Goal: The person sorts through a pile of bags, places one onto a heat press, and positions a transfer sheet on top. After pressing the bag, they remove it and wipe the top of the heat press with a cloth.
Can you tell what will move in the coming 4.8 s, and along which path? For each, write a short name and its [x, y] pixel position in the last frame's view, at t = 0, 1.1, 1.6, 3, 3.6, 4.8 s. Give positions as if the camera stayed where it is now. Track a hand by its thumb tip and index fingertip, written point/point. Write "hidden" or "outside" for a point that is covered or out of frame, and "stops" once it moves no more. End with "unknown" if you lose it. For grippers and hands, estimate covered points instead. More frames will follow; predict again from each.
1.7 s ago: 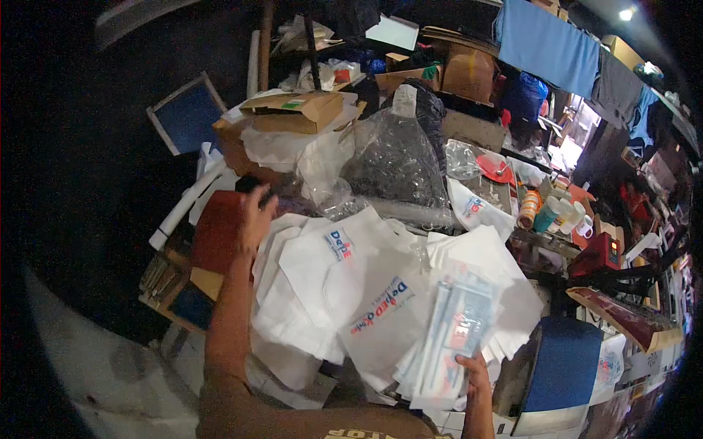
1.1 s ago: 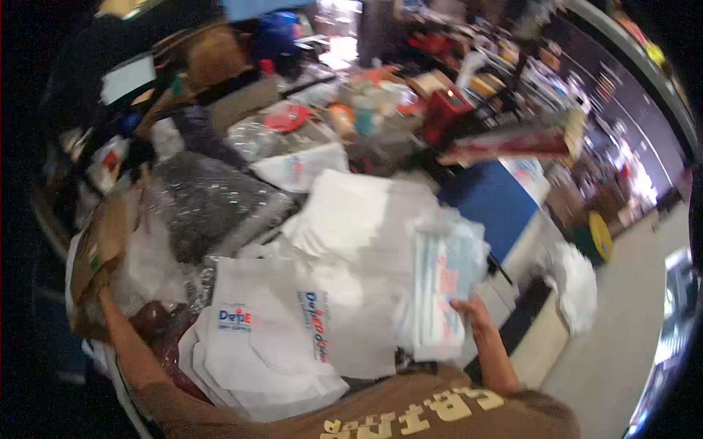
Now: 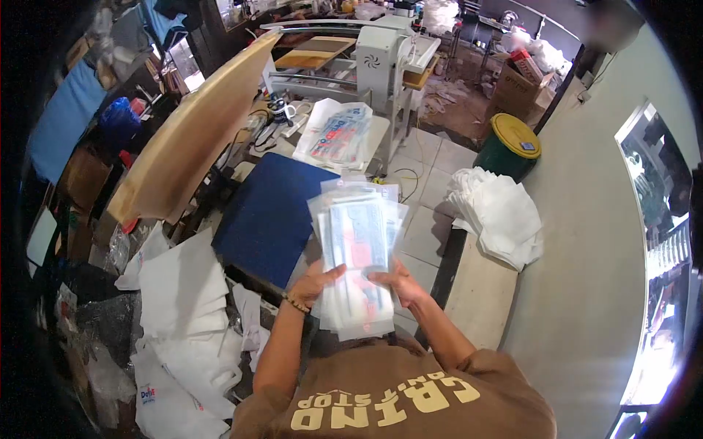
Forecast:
stack of printed transfer sheets: [357, 258] [424, 151] [401, 130] [392, 122] [406, 123] [342, 135]
left hand: [345, 265]/[347, 253] [425, 159]/[420, 136] [399, 108]/[390, 111] [392, 110]/[381, 106] [401, 122]/[388, 119] [361, 140]/[347, 132]
right hand: [369, 273]/[372, 251] [420, 147]/[408, 147] [396, 117]/[386, 121] [385, 99]/[377, 107] [409, 101]/[398, 110] [371, 133]/[369, 136]

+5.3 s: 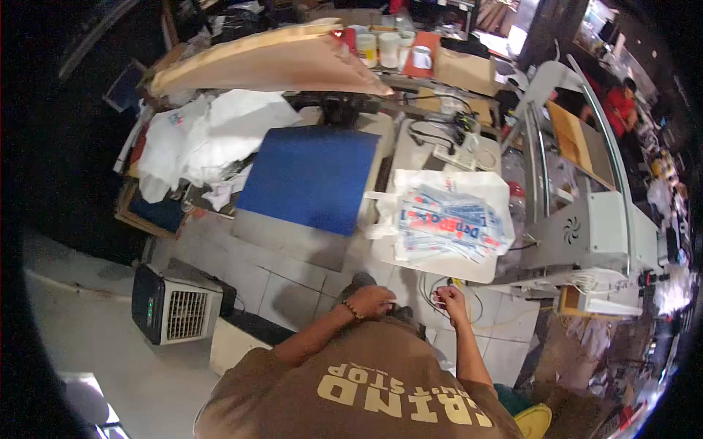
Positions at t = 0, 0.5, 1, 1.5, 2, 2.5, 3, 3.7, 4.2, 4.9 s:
heat press upper platen with handle: [275, 64] [275, 64] [275, 64] [275, 64] [275, 64] [275, 64] [275, 64] [250, 153] [271, 186] [284, 178]
left hand: [387, 303]/[391, 297] [291, 207]/[284, 188] [230, 107]/[272, 104] [233, 123]/[272, 124] [245, 123]/[265, 124] [254, 177]/[245, 167] [156, 42]/[169, 22] unknown
right hand: [439, 288]/[438, 289] [366, 236]/[377, 223] [318, 207]/[344, 189] [322, 208]/[347, 190] [329, 206]/[363, 194] [341, 202]/[357, 209] [340, 228]/[360, 225] [408, 185]/[413, 198] [146, 248]/[169, 225] [155, 250]/[172, 231]

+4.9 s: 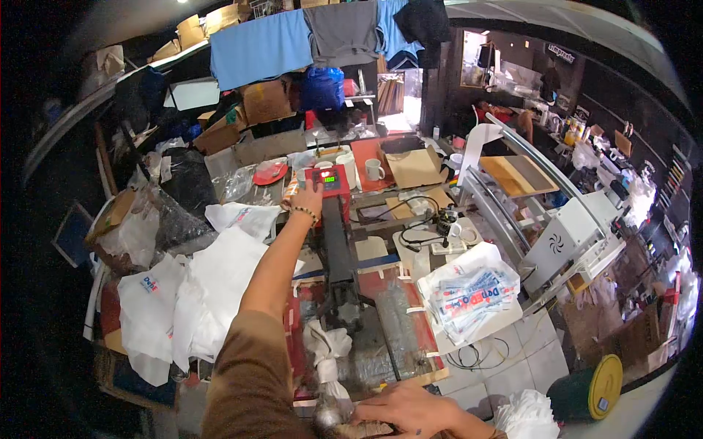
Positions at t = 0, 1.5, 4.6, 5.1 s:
heat press upper platen with handle: [362, 329] [369, 331] hidden [327, 202]

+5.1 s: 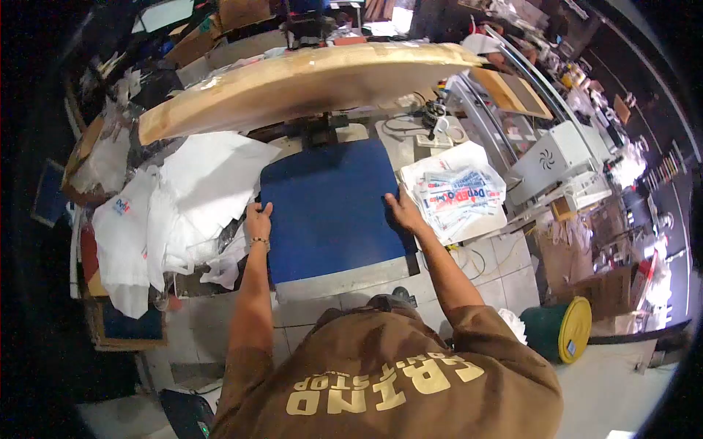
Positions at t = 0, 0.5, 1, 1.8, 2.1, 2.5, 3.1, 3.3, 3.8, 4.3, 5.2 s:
bunch of white printed tote bags: hidden hidden hidden hidden [497, 376] [483, 379] [510, 373] [508, 384] [506, 369] [502, 354] [526, 381]
left hand: [270, 202]/[260, 204] [271, 192]/[260, 186] [325, 246]/[312, 222] [360, 265]/[350, 238] [352, 270]/[342, 243] [368, 293]/[358, 268] [534, 319]/[518, 326] [522, 350]/[513, 349] [510, 346]/[512, 341] [504, 340]/[505, 332] [528, 358]/[523, 352]
right hand: [388, 192]/[396, 179] [386, 185]/[398, 173] [410, 256]/[416, 239] [416, 286]/[410, 284] [474, 368]/[473, 373] [476, 397]/[469, 412] [476, 392]/[481, 389] [474, 396]/[481, 393] [472, 418]/[467, 432] [486, 424]/[489, 426] [504, 380]/[510, 380]

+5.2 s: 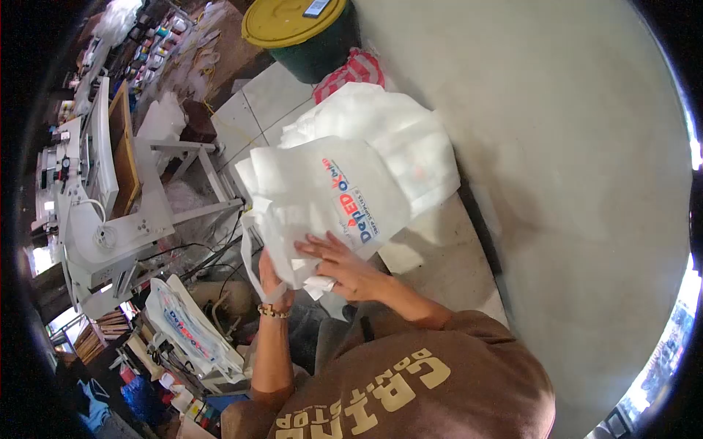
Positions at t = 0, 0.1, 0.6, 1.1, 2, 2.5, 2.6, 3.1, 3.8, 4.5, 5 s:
bunch of white printed tote bags: [327, 203] [321, 211] [269, 260] [275, 278] [252, 295] [254, 296] [258, 300] [261, 309] [273, 313] [273, 306] [272, 300]
white printed tote bag: [401, 137] [401, 137] [389, 162] [444, 207] [366, 166] [363, 93] [359, 121] [366, 157] [385, 129] [452, 123] [440, 139]
left hand: [277, 243]/[278, 232] [277, 254]/[278, 240] [242, 305]/[241, 300] [258, 312]/[253, 305] [246, 335]/[243, 329] [250, 334]/[246, 328] [255, 337]/[252, 331] [262, 344]/[258, 338] [277, 343]/[275, 339] [275, 336]/[270, 329] [268, 325]/[264, 317]
right hand: [324, 279]/[321, 269] [316, 292]/[311, 282] [408, 203]/[408, 207] [482, 221]/[490, 204] [401, 138]/[390, 129] [395, 137]/[399, 110] [381, 167]/[386, 139] [353, 210]/[360, 176] [405, 146]/[422, 139] [483, 131]/[488, 126] [462, 145]/[478, 126]

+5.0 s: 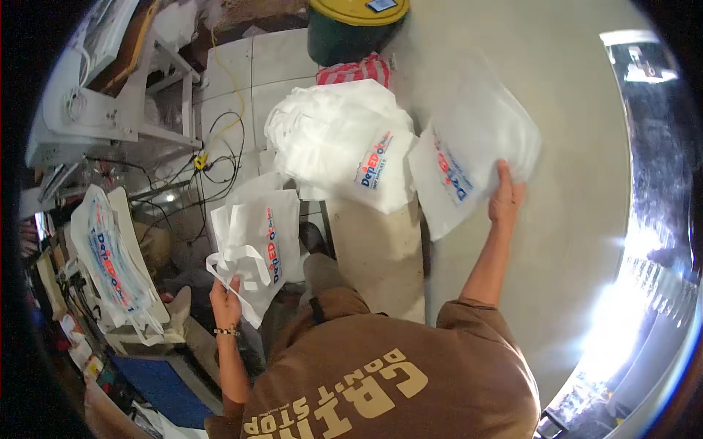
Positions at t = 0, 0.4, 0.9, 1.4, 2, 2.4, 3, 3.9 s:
bunch of white printed tote bags: [257, 244] [253, 255] [269, 239] [259, 257] [252, 268] [264, 256] [256, 267] [236, 271]
white printed tote bag: [475, 151] [375, 116] [367, 156] [358, 156] [358, 156] [358, 156] [358, 156] hidden
white printed tote bag: hidden hidden hidden hidden hidden [448, 203] [481, 210] [364, 156]
left hand: [235, 274]/[230, 264] [224, 274]/[219, 264] [234, 252]/[233, 239] [224, 268]/[220, 256] [220, 276]/[216, 271] [236, 262]/[233, 251] [223, 279]/[224, 266] [199, 284]/[192, 272]
right hand: [498, 160]/[502, 154] [425, 153]/[437, 143] [393, 195]/[388, 201] [423, 186]/[430, 183] [417, 182]/[421, 177] [461, 230]/[468, 226] [517, 224]/[515, 214] [331, 200]/[317, 202]

